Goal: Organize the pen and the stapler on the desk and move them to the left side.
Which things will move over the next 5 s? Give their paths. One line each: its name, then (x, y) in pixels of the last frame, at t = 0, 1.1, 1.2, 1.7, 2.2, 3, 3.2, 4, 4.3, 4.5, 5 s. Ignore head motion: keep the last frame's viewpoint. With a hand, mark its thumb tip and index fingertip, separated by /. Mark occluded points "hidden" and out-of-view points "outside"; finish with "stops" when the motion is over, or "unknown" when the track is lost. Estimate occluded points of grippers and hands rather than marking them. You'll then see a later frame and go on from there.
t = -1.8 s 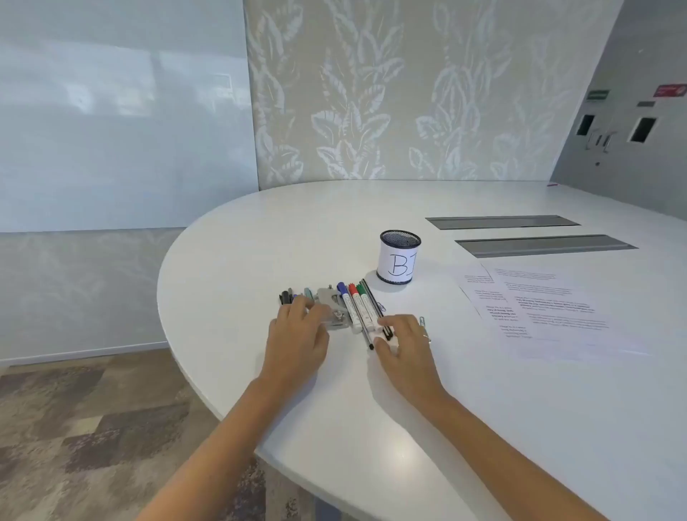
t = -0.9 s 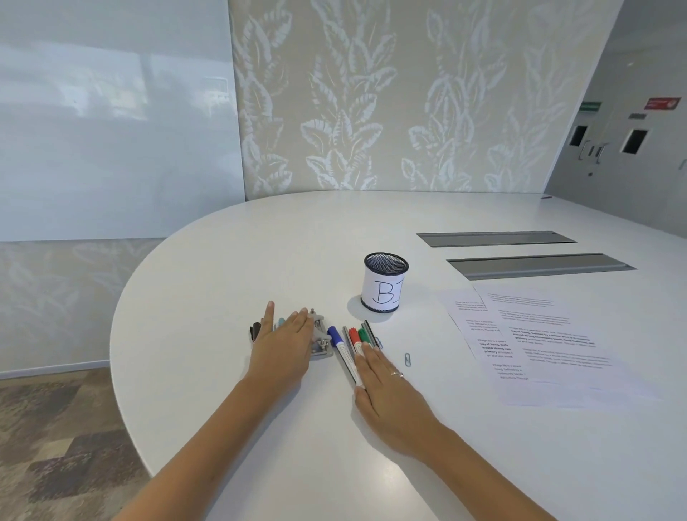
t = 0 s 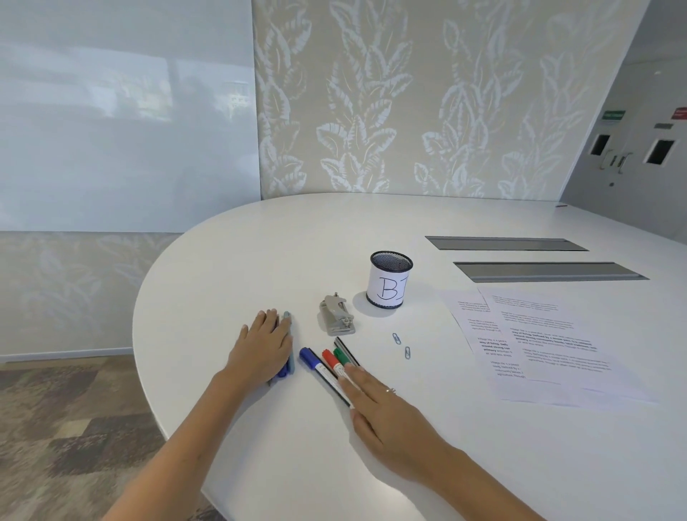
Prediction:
bunch of coloured markers and pencils: (331, 368) (302, 337) stops
grey hole punch (stapler): (336, 315) (336, 315) (336, 315) (336, 315) (336, 315) (336, 315) (324, 311) (392, 317) (408, 319) (410, 328) (424, 334)
blue paper clip: (396, 338) (396, 338) (396, 338) (380, 334) (336, 341) (325, 342) stops
left hand: (281, 342)/(286, 319) (274, 341)/(264, 351) (270, 347)/(262, 350) (272, 347)/(267, 344) (276, 345)/(270, 343) (276, 344)/(272, 338) (278, 344)/(273, 342) (274, 334)/(275, 328) (275, 340)/(282, 324) (295, 308)/(303, 287) (493, 344)/(487, 325)
right hand: (351, 405)/(336, 369) (328, 338)/(324, 321) (357, 339)/(357, 320) (361, 362)/(379, 334) (320, 376)/(338, 341) (313, 371)/(328, 343) (339, 332)/(345, 316) (368, 328)/(359, 310) (412, 336)/(402, 318) (418, 333)/(416, 312) (517, 344)/(507, 334)

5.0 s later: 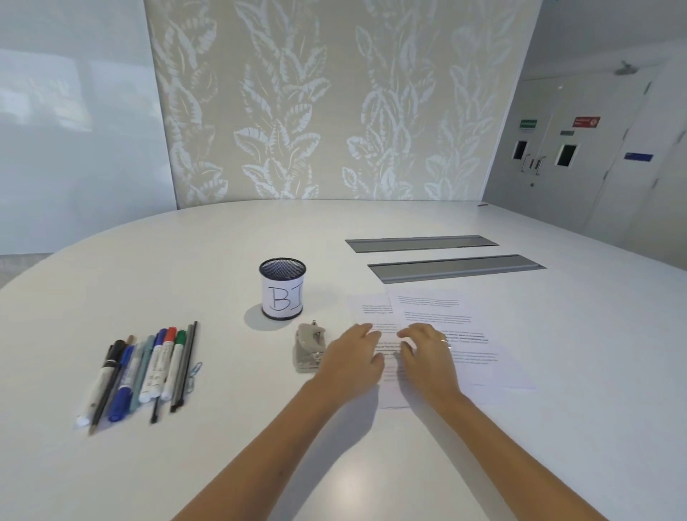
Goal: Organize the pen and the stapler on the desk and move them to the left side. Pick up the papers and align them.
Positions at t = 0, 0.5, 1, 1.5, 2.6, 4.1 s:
stack of printed papers: (429, 344) (441, 343) (424, 344) (419, 346) (486, 245) (487, 268)
left hand: (377, 349)/(376, 328) (400, 336)/(372, 319) (386, 326)/(375, 321) (372, 314)/(356, 314) (422, 255)/(428, 244) (428, 238)/(430, 235)
right hand: (408, 344)/(399, 335) (473, 340)/(486, 331) (441, 342)/(451, 328) (443, 344)/(451, 330) (512, 258)/(508, 253) (544, 227)/(554, 233)

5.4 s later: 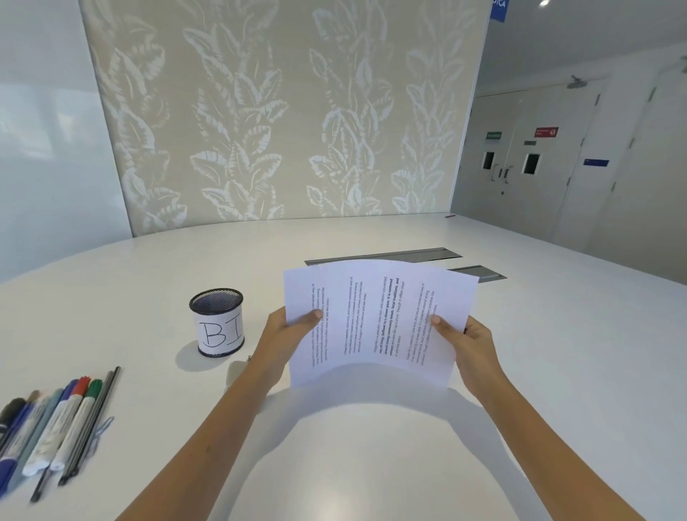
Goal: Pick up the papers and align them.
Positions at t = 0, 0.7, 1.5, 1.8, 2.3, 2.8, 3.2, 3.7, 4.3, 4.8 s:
stack of printed papers: (376, 320) (378, 270) (378, 249) (374, 269) (382, 279) (383, 283) (375, 263) (371, 273) (388, 289) (383, 311)
left hand: (319, 310)/(323, 302) (334, 259)/(327, 222) (334, 242)/(342, 244) (334, 263)/(343, 261) (340, 282)/(351, 276) (343, 308)/(350, 304) (325, 270)/(268, 228) (319, 273)/(323, 266) (330, 298)/(332, 291) (333, 315)/(332, 306)
right hand: (434, 319)/(430, 313) (443, 254)/(442, 255) (408, 250)/(403, 241) (401, 267)/(400, 268) (399, 291)/(400, 285) (396, 317)/(396, 308) (415, 304)/(419, 301) (434, 261)/(437, 255) (436, 298)/(439, 284) (425, 320)/(428, 308)

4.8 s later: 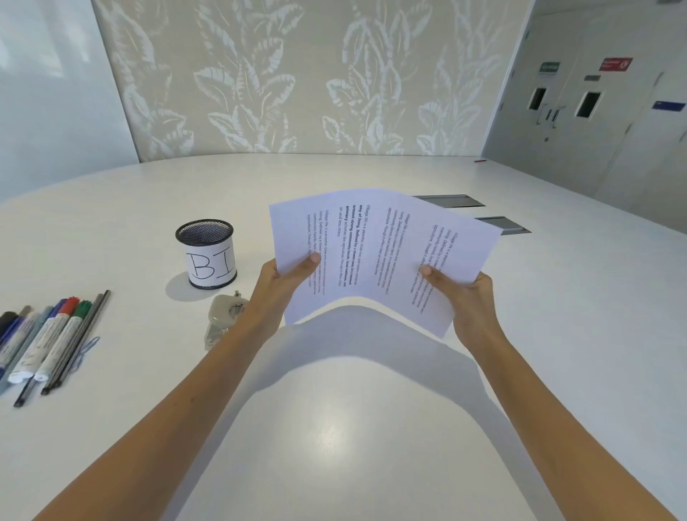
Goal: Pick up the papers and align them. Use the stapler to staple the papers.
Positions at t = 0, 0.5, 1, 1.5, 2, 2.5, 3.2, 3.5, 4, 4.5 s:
grey hole punch (stapler): (224, 317) (224, 317) (224, 317) (227, 324) (231, 312) (237, 312) (236, 312) (244, 311) (259, 322) (246, 324)
stack of printed papers: (378, 256) (367, 243) (366, 247) (367, 276) (350, 307) (328, 315) (313, 310) (322, 310) (337, 315) (326, 313)
left hand: (320, 256)/(323, 246) (309, 257)/(312, 249) (328, 273)/(326, 258) (234, 291)/(212, 297) (238, 297)/(233, 297) (242, 300)/(256, 297) (246, 293)/(258, 298) (254, 293)/(266, 297) (272, 287)/(278, 312) (255, 295)/(267, 308)
right hand: (424, 269)/(430, 257) (451, 271)/(460, 267) (401, 272)/(413, 259) (405, 292)/(403, 286) (392, 307)/(387, 300) (375, 312)/(368, 311) (362, 307)/(359, 312) (370, 306)/(361, 303) (386, 308)/(377, 305) (376, 308)/(367, 306)

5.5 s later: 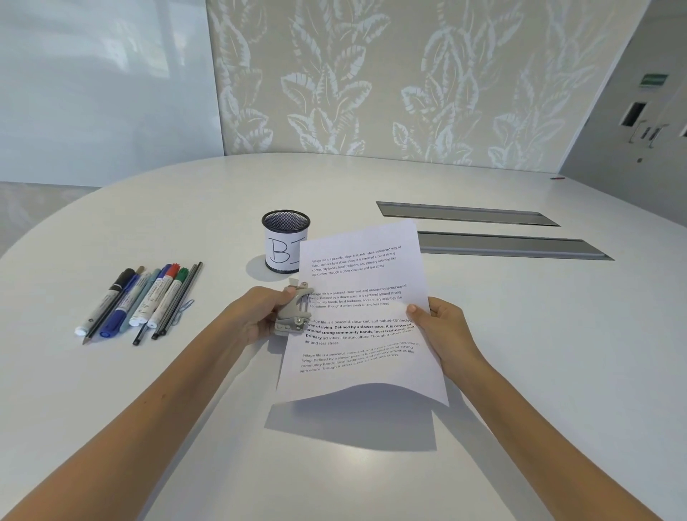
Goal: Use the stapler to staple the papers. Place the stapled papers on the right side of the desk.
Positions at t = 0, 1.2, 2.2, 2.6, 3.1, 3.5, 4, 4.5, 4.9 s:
grey hole punch (stapler): (293, 308) (275, 294) (239, 270) (231, 285) (238, 308) stops
stack of printed papers: (360, 312) (404, 294) (413, 304) (410, 312) (413, 317) (410, 321) (418, 314) (491, 193) (477, 241)
left hand: (296, 292)/(303, 301) (279, 268)/(281, 278) (263, 280)/(286, 280) (234, 273)/(245, 271) (230, 291)/(218, 297) (229, 290)/(217, 301) (307, 259)/(294, 255) (415, 216)/(427, 208) (416, 249)/(424, 243)
right hand: (410, 307)/(401, 306) (446, 303)/(439, 305) (454, 309)/(447, 312) (450, 311)/(442, 311) (451, 312)/(444, 314) (450, 312)/(443, 313) (463, 304)/(455, 301) (548, 228)/(535, 216) (504, 275)/(496, 264)

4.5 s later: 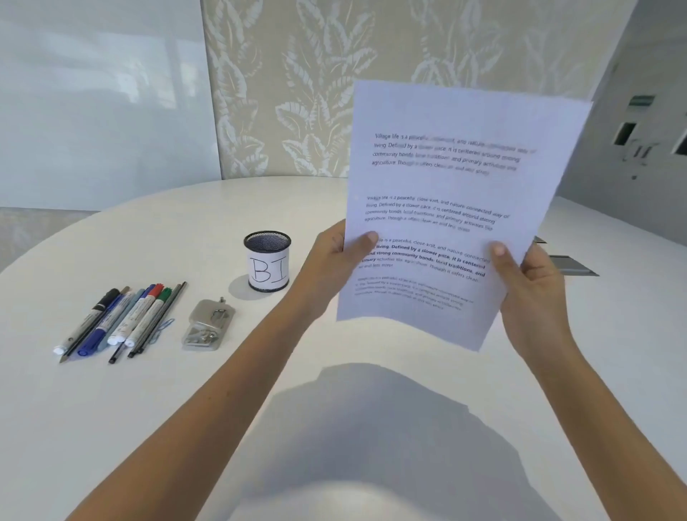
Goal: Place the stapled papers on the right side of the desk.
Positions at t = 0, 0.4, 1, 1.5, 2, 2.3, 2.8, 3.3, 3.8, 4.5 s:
stack of printed papers: (444, 213) (436, 258) (411, 239) (403, 210) (402, 286) (402, 279) (421, 264) (450, 266) (469, 333) (454, 328)
left hand: (376, 235)/(388, 227) (378, 267)/(388, 261) (359, 203)/(301, 144) (341, 201)/(345, 196) (342, 280)/(346, 272) (344, 290)/(348, 279) (353, 263)/(360, 257) (350, 242)/(323, 216) (408, 323)/(409, 323) (408, 314)/(397, 316)
right hand: (497, 245)/(488, 233) (462, 291)/(457, 280) (458, 284)/(456, 278) (500, 199)/(508, 195) (464, 290)/(460, 279) (460, 302)/(456, 290) (496, 239)/(556, 195) (496, 236)/(497, 235) (522, 315)/(517, 319) (492, 323)/(491, 312)

